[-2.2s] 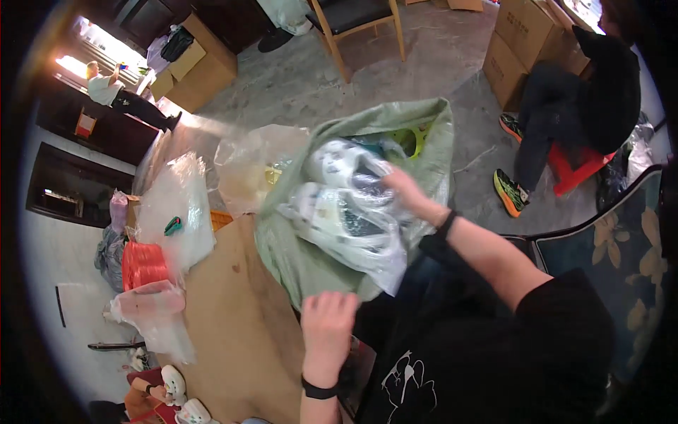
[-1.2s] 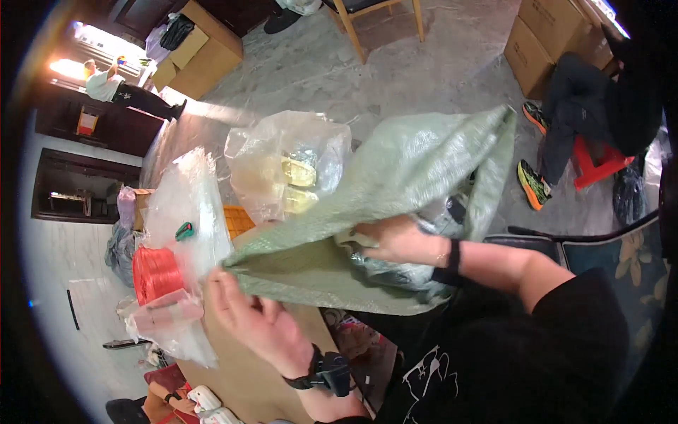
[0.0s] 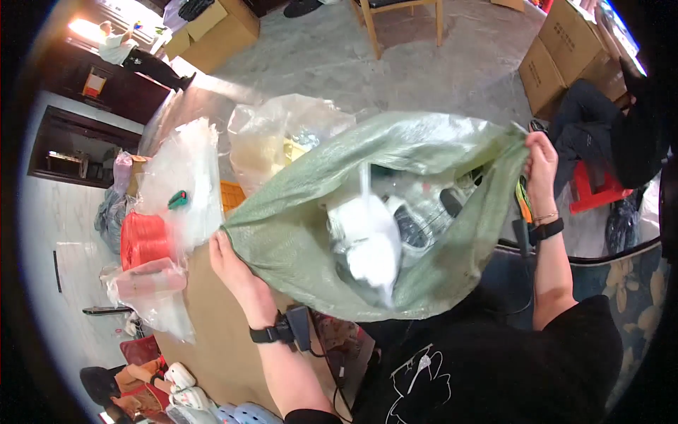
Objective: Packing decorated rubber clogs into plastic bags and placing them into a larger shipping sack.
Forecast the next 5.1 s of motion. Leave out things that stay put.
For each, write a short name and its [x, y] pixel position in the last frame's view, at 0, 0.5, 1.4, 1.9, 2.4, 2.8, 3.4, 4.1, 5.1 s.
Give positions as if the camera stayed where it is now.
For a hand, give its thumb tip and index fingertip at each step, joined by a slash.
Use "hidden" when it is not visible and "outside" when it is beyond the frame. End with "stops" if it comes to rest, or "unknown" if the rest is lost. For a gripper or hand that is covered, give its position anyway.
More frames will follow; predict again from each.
pair of blue decorated clogs: hidden hidden outside outside outside outside [270, 419] [278, 391] [272, 358]
left hand: [212, 229]/[217, 222] [401, 267]/[401, 239] outside unknown
right hand: [526, 140]/[522, 141] [460, 195]/[462, 193] unknown

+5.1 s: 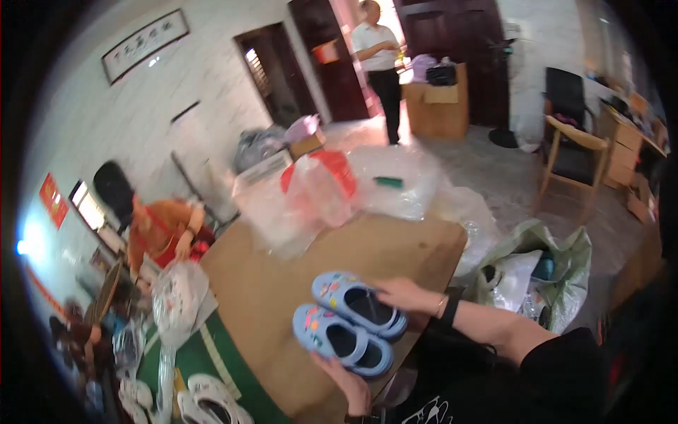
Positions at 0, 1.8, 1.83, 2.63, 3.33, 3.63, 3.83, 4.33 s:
pair of blue decorated clogs: [350, 321] [356, 311] [356, 311] [358, 311] [355, 312] [363, 306] [421, 282] [480, 278]
frosted printed plastic bag: hidden [192, 308] [192, 308] [192, 308] [191, 311] [207, 269] [279, 268] [356, 298]
left hand: [332, 356]/[316, 347] [246, 282]/[243, 281] [239, 280]/[237, 280] [194, 284]/[186, 284] [212, 300]/[208, 302] [217, 267]/[211, 259] [290, 315]/[297, 308] [349, 340]/[346, 325]
right hand: [379, 298]/[364, 280] [371, 320]/[373, 300] [370, 321]/[372, 301] [372, 325]/[375, 302] [368, 326]/[371, 305] [379, 313]/[379, 300] [439, 292]/[444, 281] [492, 284]/[499, 274]

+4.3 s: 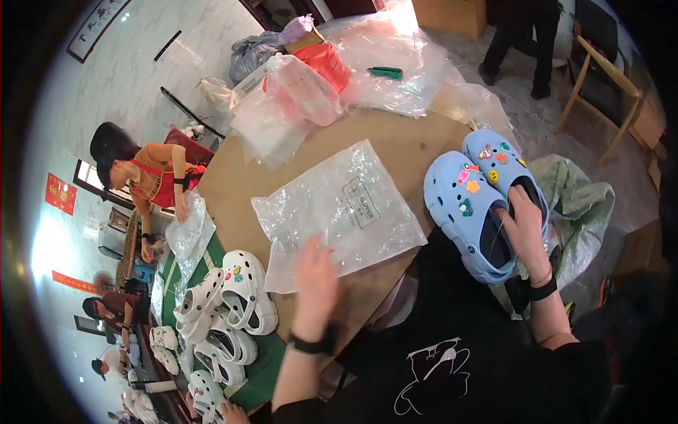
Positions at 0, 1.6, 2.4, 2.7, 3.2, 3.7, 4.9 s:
pair of blue decorated clogs: [484, 201] [435, 153] [428, 153] [437, 149] [421, 264] [395, 254] [386, 271]
frosted printed plastic bag: [339, 217] [306, 239] [302, 229] [308, 225] [296, 225] [289, 229] [245, 236]
left hand: [334, 267]/[330, 250] [303, 276]/[316, 270] [311, 263]/[305, 249] [330, 253]/[325, 240] [330, 245]/[325, 236] [330, 278]/[324, 266] [316, 285]/[305, 271]
right hand: [499, 211]/[507, 200] [357, 237]/[353, 233] [412, 184]/[415, 157] [444, 155]/[456, 136] [452, 268]/[442, 247] [408, 260]/[408, 243] [394, 272]/[383, 262]

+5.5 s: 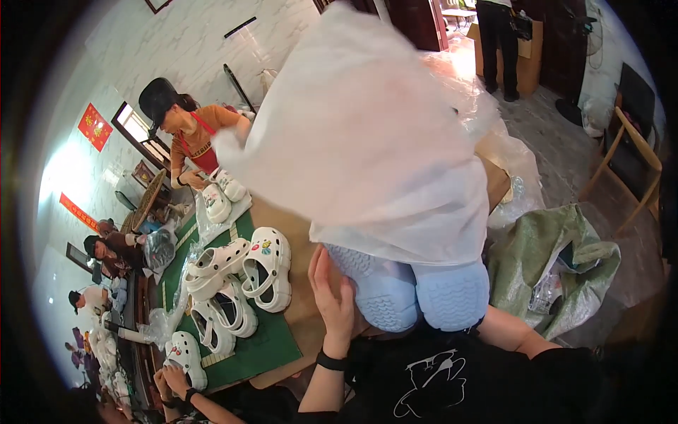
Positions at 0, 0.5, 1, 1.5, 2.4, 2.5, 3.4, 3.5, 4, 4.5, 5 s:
pair of blue decorated clogs: [413, 276] [424, 260] [412, 260] [391, 218] [375, 235] [372, 235] [364, 232] [366, 232] [371, 242] stops
frosted printed plastic bag: [366, 148] [375, 162] [385, 174] [372, 220] [374, 233] [371, 233] [387, 238] [385, 239] [399, 240] stops
left hand: [344, 276]/[329, 254] [355, 285]/[355, 279] [388, 278]/[396, 265] [405, 318]/[403, 313] [399, 281]/[399, 271] [398, 282]/[401, 271] [376, 288]/[379, 265] [382, 280]/[387, 252] [437, 205]/[444, 200] [442, 215]/[440, 212] [441, 202]/[438, 204]
right hand: [389, 243]/[371, 239] [444, 269]/[425, 265] [434, 270]/[415, 266] [409, 239]/[421, 218] [381, 254]/[378, 228] [377, 252]/[373, 227] [382, 266]/[379, 231] [399, 284]/[389, 262] [443, 234]/[448, 234] [452, 218]/[448, 229] [437, 246]/[437, 252]

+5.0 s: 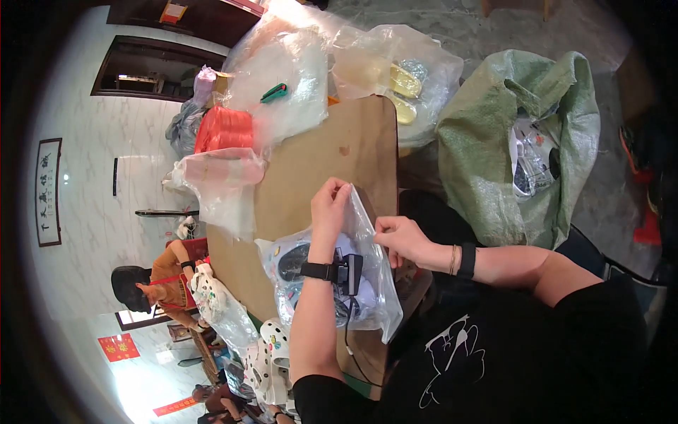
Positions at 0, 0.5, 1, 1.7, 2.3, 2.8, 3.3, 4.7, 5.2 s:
pair of blue decorated clogs: [328, 281] [328, 281] [315, 274] [329, 255] [365, 239] [466, 201] [578, 166] [526, 167] [526, 167]
frosted printed plastic bag: [339, 270] [332, 272] [330, 279] [328, 274] [361, 259] [447, 226] [575, 171] [526, 183] [526, 183]
clear plastic bag: hidden hidden [241, 368] [241, 368] [294, 302] [302, 304] [306, 302] [310, 308] [282, 349]
left hand: [348, 187]/[348, 190] [339, 173]/[336, 173] [379, 288]/[362, 270] [319, 354]/[289, 369] [366, 304]/[348, 296] [357, 307]/[338, 300] [357, 311]/[340, 302] [269, 320]/[258, 325] [219, 402]/[215, 389]
right hand: [375, 239]/[381, 243] [403, 290]/[406, 295] [402, 288]/[409, 292] [320, 226]/[308, 210] [379, 205]/[372, 175] [573, 178]/[547, 137] [628, 155]/[619, 135] [406, 302]/[369, 317] [366, 278]/[364, 285]

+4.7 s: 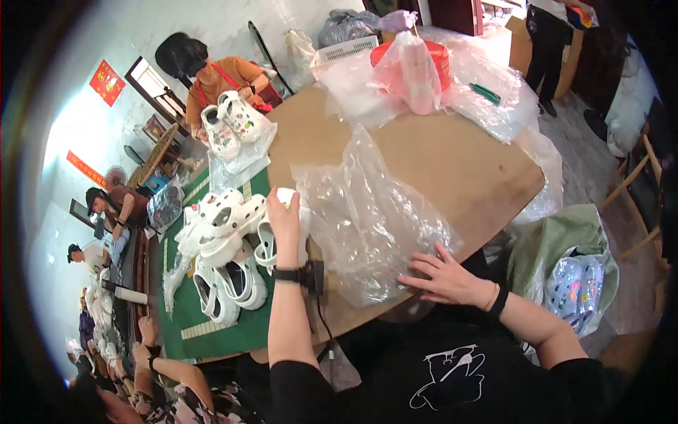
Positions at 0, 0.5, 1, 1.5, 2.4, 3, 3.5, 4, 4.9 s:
clear plastic bag: [369, 223] [341, 221] [423, 195] [429, 219] [396, 218] stops
pair of white decorated clogs: [254, 228] [254, 228] [254, 228] [254, 228] [254, 228] [254, 228] [254, 228] [270, 229] [308, 205]
left hand: [296, 195]/[275, 187] [175, 194]/[187, 180] [345, 100]/[353, 94] [332, 210]/[337, 208] [368, 256]/[362, 224] [237, 241]/[216, 217] [194, 237]/[191, 230] [274, 245]/[255, 242] [280, 212]/[275, 221]
right hand: [425, 296]/[401, 278] [450, 246]/[442, 249] [483, 260]/[467, 263] [540, 228]/[539, 223] [449, 212]/[443, 184] [450, 231]/[443, 207] [457, 231]/[449, 211] [456, 225]/[449, 209] [441, 220]/[437, 206]

